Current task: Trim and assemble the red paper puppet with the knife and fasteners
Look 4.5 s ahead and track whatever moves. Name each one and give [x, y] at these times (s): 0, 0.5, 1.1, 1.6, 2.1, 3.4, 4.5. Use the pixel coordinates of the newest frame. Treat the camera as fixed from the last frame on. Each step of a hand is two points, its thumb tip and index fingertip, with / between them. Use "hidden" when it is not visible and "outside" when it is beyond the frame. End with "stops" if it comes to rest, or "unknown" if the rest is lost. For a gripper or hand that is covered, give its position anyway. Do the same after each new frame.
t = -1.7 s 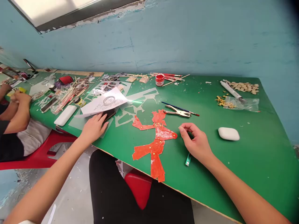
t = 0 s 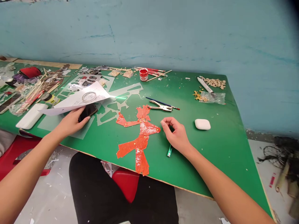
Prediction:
small brass fastener: hidden [161, 124] [160, 125] [159, 125] [160, 125] [157, 130] [157, 130]
left hand: [90, 117]/[87, 105] [157, 125]/[158, 125] [159, 126]/[160, 128] [158, 126]/[160, 128] [158, 126]/[160, 129] [154, 130]/[159, 134] [155, 128]/[157, 132]
right hand: [161, 122]/[162, 124] [161, 121]/[160, 128] [160, 123]/[160, 127] [161, 125]/[160, 125] [161, 126]/[161, 126] [159, 130]/[158, 133] [157, 129]/[159, 131]

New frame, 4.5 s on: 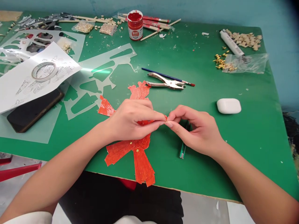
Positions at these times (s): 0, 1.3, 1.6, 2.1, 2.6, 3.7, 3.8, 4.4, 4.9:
red paper puppet: [140, 142] [140, 142] [140, 142] [141, 140] [142, 139] [143, 131] stops
small brass fastener: [165, 122] [168, 120] [168, 119] [166, 118] hidden [157, 129] stops
left hand: [163, 120]/[166, 125] [165, 120]/[168, 122] [166, 119]/[168, 121] [141, 126]/[148, 124] [141, 124]/[153, 120] [148, 131]/[148, 131] [147, 131]/[149, 131] [145, 131]/[152, 133] [146, 130]/[148, 132]
right hand: [166, 122]/[169, 124] [170, 120]/[171, 122] [170, 120]/[170, 121] [166, 117]/[167, 120] [163, 124]/[164, 126] [157, 129]/[162, 136] [157, 128]/[162, 136] [157, 128]/[161, 135] [156, 131]/[160, 136]

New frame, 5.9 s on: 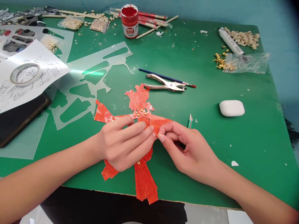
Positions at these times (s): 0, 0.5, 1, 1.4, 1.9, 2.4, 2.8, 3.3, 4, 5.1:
red paper puppet: [143, 141] [143, 148] [144, 149] [143, 150] [143, 150] [142, 150] [143, 152] [143, 149] [143, 151] [143, 141]
left hand: [150, 141]/[150, 138] [148, 138]/[151, 135] [148, 142]/[150, 141] [149, 142]/[149, 142] [150, 137]/[152, 136] [151, 138]/[154, 134] [153, 138]/[155, 136] [151, 134]/[156, 133] [151, 139]/[152, 138] [83, 122]/[95, 118]
right hand: [160, 137]/[161, 142] [162, 136]/[163, 140] [163, 142]/[156, 138] [160, 141]/[159, 142] [158, 139]/[160, 142] [159, 138]/[161, 139] [162, 139]/[161, 143] [170, 135]/[175, 140] [184, 124]/[196, 138] [182, 118]/[194, 133]

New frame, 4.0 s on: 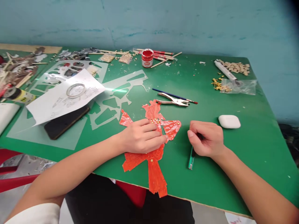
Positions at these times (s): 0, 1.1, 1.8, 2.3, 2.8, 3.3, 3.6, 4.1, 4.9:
red paper puppet: [155, 151] [156, 143] [156, 143] [156, 144] [155, 144] [156, 148] [156, 152] stops
left hand: [163, 140]/[163, 140] [112, 125]/[119, 123] [114, 124]/[117, 123] [118, 121]/[118, 122] [125, 127]/[127, 128] [110, 152]/[118, 146] outside unknown
right hand: [188, 130]/[197, 141] [186, 126]/[195, 138] [184, 126]/[192, 137] [182, 126]/[191, 136] [182, 126]/[189, 135] [184, 123]/[191, 133] [184, 118]/[188, 125] [184, 119]/[183, 114] [188, 121]/[198, 131]

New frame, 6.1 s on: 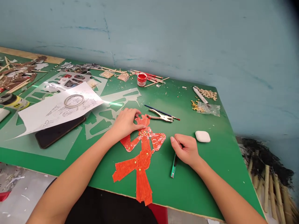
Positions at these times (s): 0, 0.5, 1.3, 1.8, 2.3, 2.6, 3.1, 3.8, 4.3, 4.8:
red paper puppet: [145, 154] [146, 155] [147, 154] [148, 161] [148, 161] [149, 159] [150, 151] [147, 146] [142, 143] [129, 147]
green craft knife: [174, 166] [174, 166] [174, 166] [174, 166] [174, 166] [174, 166] [179, 168] [192, 194] stops
left hand: [146, 125]/[140, 116] [142, 131]/[134, 121] [156, 129]/[158, 129] [162, 140]/[170, 139] [161, 141]/[170, 141] [160, 134]/[161, 119] [146, 130]/[143, 114] [154, 195]/[154, 175] [127, 187]/[135, 174] [120, 174]/[121, 157]
right hand: [172, 137]/[184, 149] [171, 137]/[184, 149] [173, 135]/[179, 127] [171, 138]/[173, 139] [171, 138]/[173, 140] [172, 136]/[174, 137] [182, 126]/[182, 125] [181, 125]/[181, 124] [175, 133]/[176, 122] [167, 146]/[165, 151]

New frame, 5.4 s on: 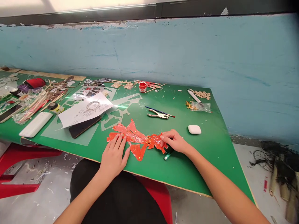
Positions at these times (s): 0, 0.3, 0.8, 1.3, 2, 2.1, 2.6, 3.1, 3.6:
red paper puppet: [134, 137] [133, 136] [131, 138] [127, 139] [129, 143] [129, 144] [129, 142] stops
left hand: [128, 148]/[126, 137] [128, 149]/[127, 137] [125, 149]/[125, 139] [141, 156]/[141, 149] [154, 178]/[161, 164] [150, 180]/[159, 168] [146, 168]/[148, 165] [154, 164]/[147, 168] [152, 160]/[148, 165]
right hand: [160, 136]/[162, 148] [161, 131]/[157, 130] [165, 141]/[158, 144] [163, 144]/[154, 146] [170, 149]/[163, 149] [169, 150]/[162, 151] [176, 144]/[168, 143] [175, 144]/[168, 143] [178, 144]/[173, 144]

